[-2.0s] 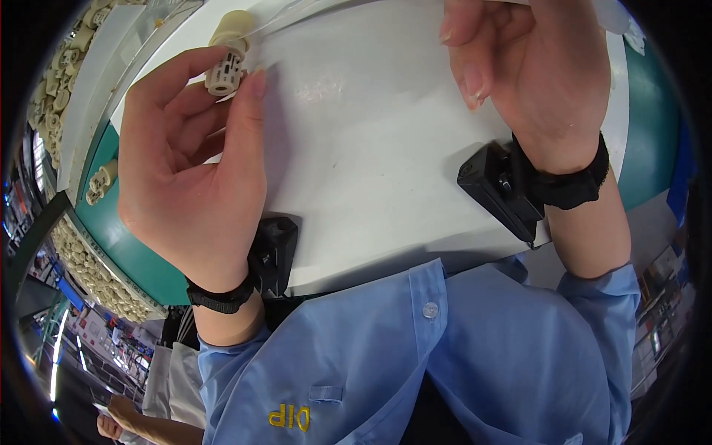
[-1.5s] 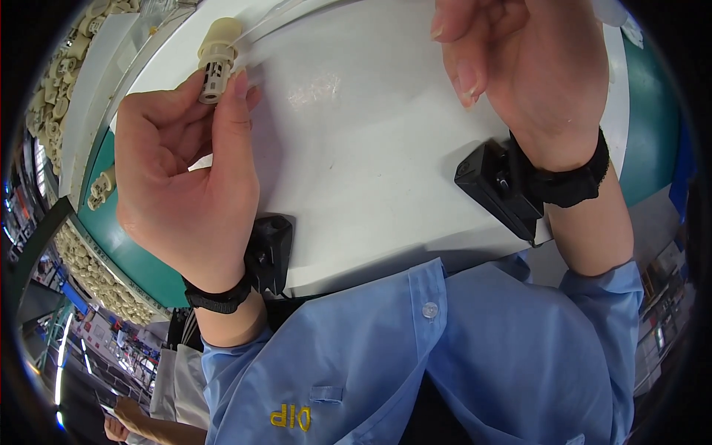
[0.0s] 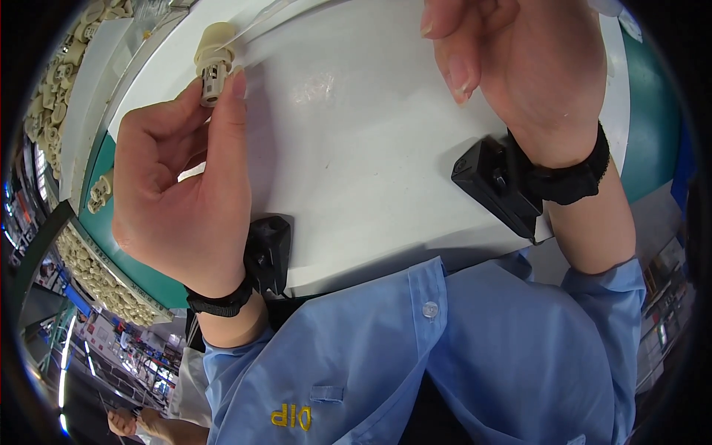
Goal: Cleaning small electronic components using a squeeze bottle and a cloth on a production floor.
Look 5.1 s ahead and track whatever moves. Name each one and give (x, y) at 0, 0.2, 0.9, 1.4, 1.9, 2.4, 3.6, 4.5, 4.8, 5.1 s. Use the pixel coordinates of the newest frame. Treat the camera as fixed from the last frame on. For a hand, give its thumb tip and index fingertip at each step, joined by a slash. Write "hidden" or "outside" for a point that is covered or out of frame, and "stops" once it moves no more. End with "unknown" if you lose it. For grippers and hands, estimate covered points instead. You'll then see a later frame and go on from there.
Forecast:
translucent squeeze bottle: hidden hidden (284, 2) (285, 3) (290, 3) (299, 3) outside hidden hidden hidden
cream cylindrical component: (215, 62) (213, 65) (208, 68) (212, 65) (208, 66) (205, 67) (253, 125) (241, 132) (249, 123) (248, 122)
left hand: (229, 84)/(201, 95) (224, 86)/(200, 97) (222, 84)/(200, 112) (225, 86)/(201, 110) (220, 85)/(200, 106) (215, 85)/(196, 113) (222, 135)/(212, 113) (199, 102)/(238, 94) (200, 96)/(247, 91) (204, 96)/(243, 89)

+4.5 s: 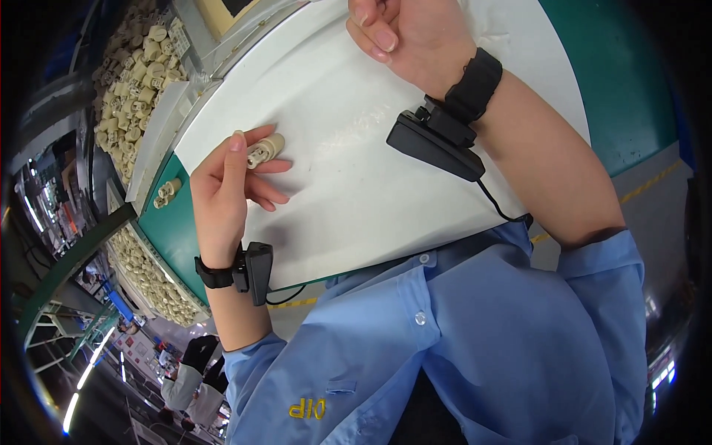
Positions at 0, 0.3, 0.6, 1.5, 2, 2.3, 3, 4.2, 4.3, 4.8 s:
cream cylindrical component: (264, 150) (269, 146) (269, 146) (270, 145) (226, 195) (144, 331) (173, 220) (161, 206) stops
left hand: (241, 134)/(269, 130) (242, 130)/(275, 128) (245, 130)/(274, 127) (259, 129)/(280, 129) (231, 191)/(251, 153) (117, 332)/(219, 232) (171, 221)/(181, 210) (236, 28)/(235, 25) outside outside
right hand: outside/(375, 3) outside/(377, 1) outside outside/(381, 6) outside outside outside outside outside outside

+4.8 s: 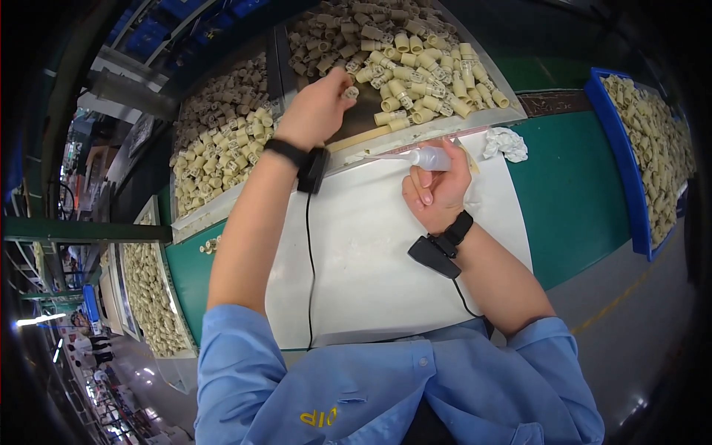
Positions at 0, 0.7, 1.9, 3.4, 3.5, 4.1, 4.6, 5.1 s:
translucent squeeze bottle: (435, 159) (418, 167) (400, 186) (400, 187) (400, 188) (398, 190) (398, 190) (386, 195)
cream cylindrical component: (349, 93) (318, 210) (325, 215) (323, 213) stops
left hand: (343, 109)/(344, 91) (317, 217)/(315, 208) (326, 228)/(312, 230) (321, 224)/(309, 222) (321, 225)/(309, 220) (321, 222)/(308, 216) (321, 222)/(312, 211) (319, 223)/(307, 221)
right hand: (445, 137)/(421, 143) (425, 141)/(397, 155) (390, 147)/(382, 175) (384, 155)/(379, 175) stops

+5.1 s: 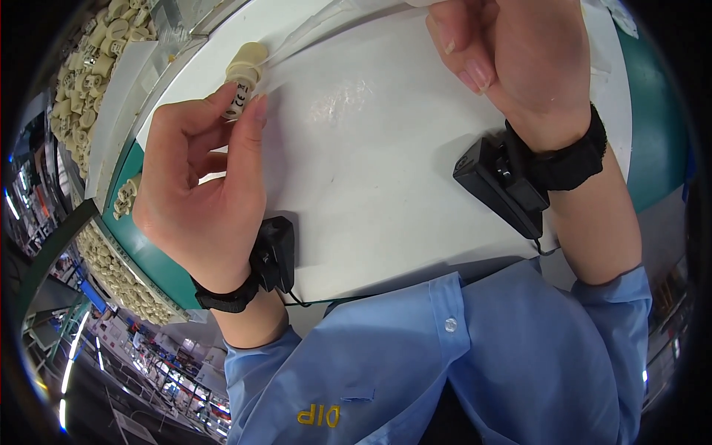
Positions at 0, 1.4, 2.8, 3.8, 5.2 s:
translucent squeeze bottle: (428, 2) (361, 8) (339, 4) (340, 5) outside
cream cylindrical component: (241, 79) (240, 74) (234, 69) (232, 69) (246, 114)
left hand: (254, 100)/(226, 105) (250, 94)/(218, 94) (240, 92)/(217, 72) (232, 88)/(207, 86) (216, 82)/(265, 88)

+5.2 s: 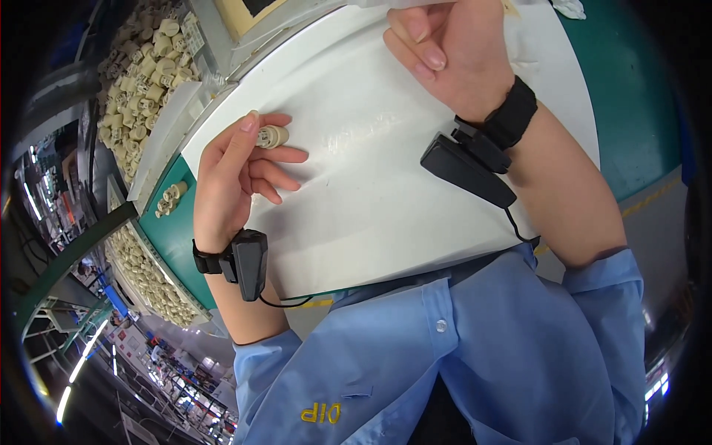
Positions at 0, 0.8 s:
cream cylindrical component: (270, 137) (262, 150)
left hand: (249, 112)/(285, 118) (240, 139)/(271, 134)
right hand: outside/(427, 11) outside

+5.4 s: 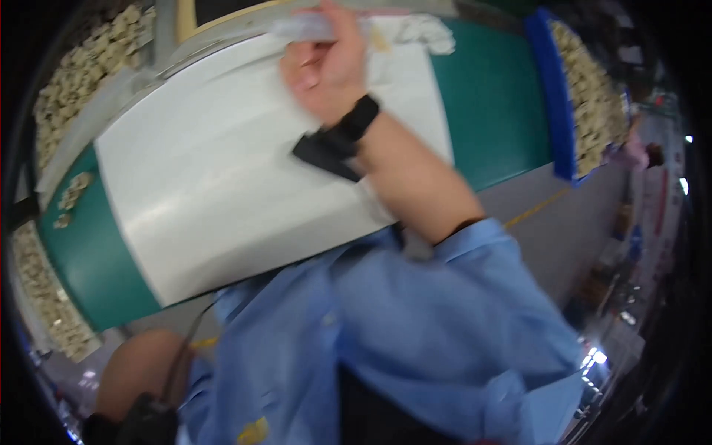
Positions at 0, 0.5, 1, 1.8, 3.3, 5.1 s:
translucent squeeze bottle: (311, 27) (301, 30) (314, 31) (302, 25) (335, 39) (296, 43)
cream cylindrical component: hidden hidden outside outside (197, 15) (176, 101)
right hand: (316, 9)/(286, 28) outside/(291, 16) (336, 4)/(303, 19) (317, 1)/(283, 20) (354, 18)/(320, 15) outside/(267, 16)

